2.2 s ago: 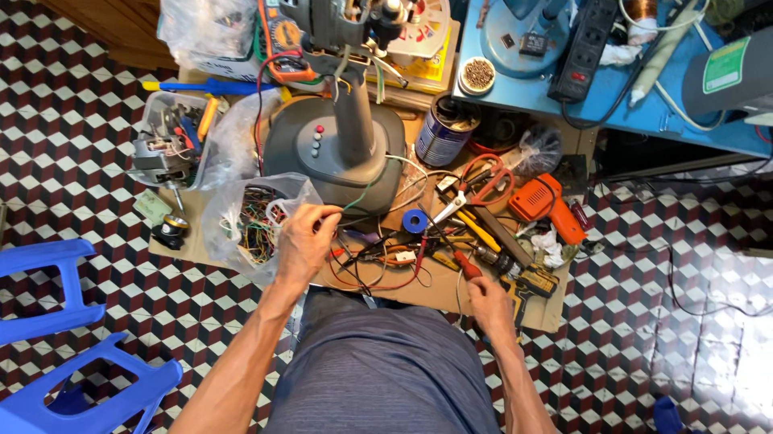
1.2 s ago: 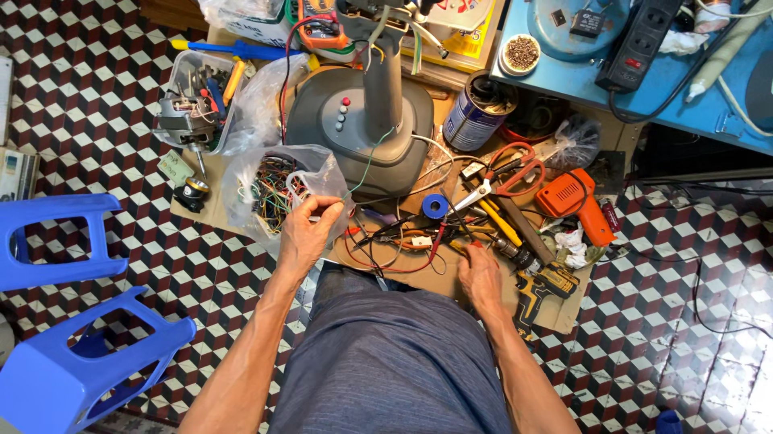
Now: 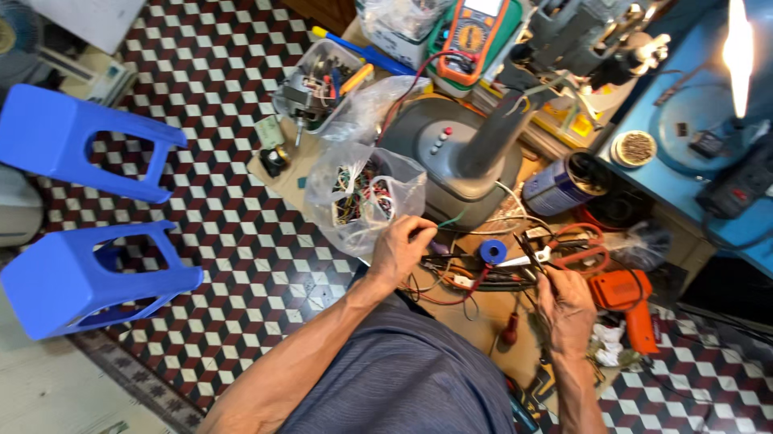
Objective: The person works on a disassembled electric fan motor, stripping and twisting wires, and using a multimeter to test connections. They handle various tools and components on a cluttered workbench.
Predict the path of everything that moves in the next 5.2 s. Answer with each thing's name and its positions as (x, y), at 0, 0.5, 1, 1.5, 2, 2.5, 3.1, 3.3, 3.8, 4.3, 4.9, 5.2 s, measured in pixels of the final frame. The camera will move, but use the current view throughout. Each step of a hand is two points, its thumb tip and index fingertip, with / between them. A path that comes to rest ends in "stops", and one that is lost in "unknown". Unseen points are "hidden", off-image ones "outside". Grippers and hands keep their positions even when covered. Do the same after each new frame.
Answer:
thin green wire: (453, 221) (453, 212) (442, 210) (454, 214) (454, 220) (453, 219) (445, 228) (448, 220) (453, 218) (458, 224) (428, 231) (439, 227)
yellow-handled wire stripper: (535, 262) (571, 282) (447, 249) (443, 247) (442, 247) (442, 249) (439, 261) (440, 259) (439, 263) (491, 293) (485, 300) (482, 304)
left hand: (434, 231)/(432, 225) (427, 225)/(427, 222) (425, 224)/(424, 222) (428, 234)/(423, 230) (428, 235)/(425, 234) (427, 235)/(423, 233) (436, 235)/(432, 233) (435, 233)/(432, 231) (437, 230)/(435, 230) (440, 231)/(442, 230) (402, 251)/(399, 237) (354, 207)/(365, 187)
right hand: (541, 276)/(547, 269) (557, 290)/(557, 267) (439, 267)/(435, 276) (436, 259)/(437, 253) (438, 260)/(441, 245) (436, 260)/(443, 249) (434, 272)/(445, 259) (434, 272)/(446, 262) (439, 274)/(452, 264) (482, 297)/(500, 288) (462, 228)/(451, 223) (391, 228)/(386, 220)

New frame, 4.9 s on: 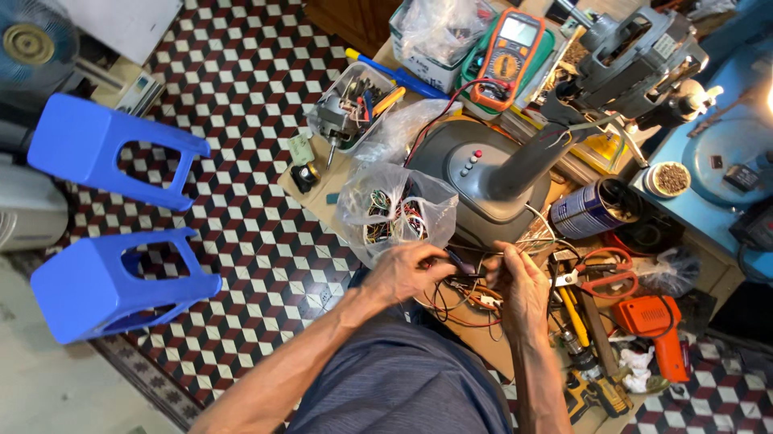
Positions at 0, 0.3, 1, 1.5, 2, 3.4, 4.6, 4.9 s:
thin green wire: (471, 250) (478, 245) hidden hidden hidden (432, 222) (609, 319) (609, 329)
clear plastic bag of wire scraps: (395, 215) (400, 213) (379, 203) (377, 213) (382, 213) (363, 194) (367, 218) (373, 217)
thin black wire: hidden hidden hidden hidden hidden (388, 197) (464, 244) (458, 251)
left hand: (445, 268)/(441, 254) (391, 222)/(403, 202) (362, 224)/(369, 205) (356, 235)/(371, 195) (351, 241)/(347, 232) (360, 184)/(371, 187) (390, 221)/(395, 218) (381, 211)/(384, 207)
right hand: (506, 248)/(493, 243) (430, 245)/(424, 236) (400, 234)/(395, 234) (418, 240)/(421, 236) (388, 241)/(389, 247) (407, 222)/(384, 213) (553, 279)/(543, 283) (570, 309)/(565, 316)

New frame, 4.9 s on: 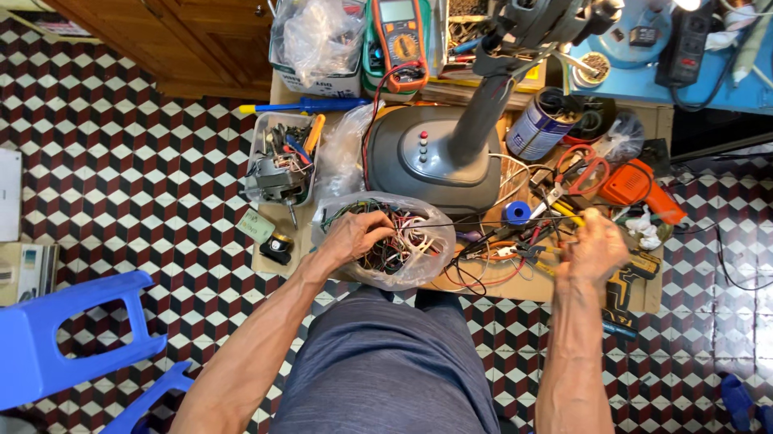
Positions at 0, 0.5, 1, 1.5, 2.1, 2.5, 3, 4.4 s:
thin green wire: (633, 209) (651, 214) (626, 237) (633, 256) (608, 251) (594, 245) (594, 245) (587, 236)
clear plastic bag of wire scraps: (386, 241) (392, 241) (389, 239) (386, 236) (392, 232) (387, 231) (386, 234) (399, 222)
thin black wire: (477, 223) (477, 207) (457, 213) (495, 227) (469, 231) (466, 233) (470, 241) (528, 230)
left hand: (390, 232)/(389, 226) (384, 218)/(383, 212) (360, 211)/(357, 209) (350, 230)/(354, 222) (375, 247)/(373, 236) (383, 255)/(381, 247) (387, 263)/(390, 259) (528, 235)/(525, 226)
right hand: (592, 211)/(592, 219) (596, 207)/(588, 209) (568, 224)/(565, 224) (588, 230)/(581, 236) (560, 232)/(554, 236) (544, 231)/(536, 231) (550, 231)/(540, 235) (540, 227)/(532, 220)

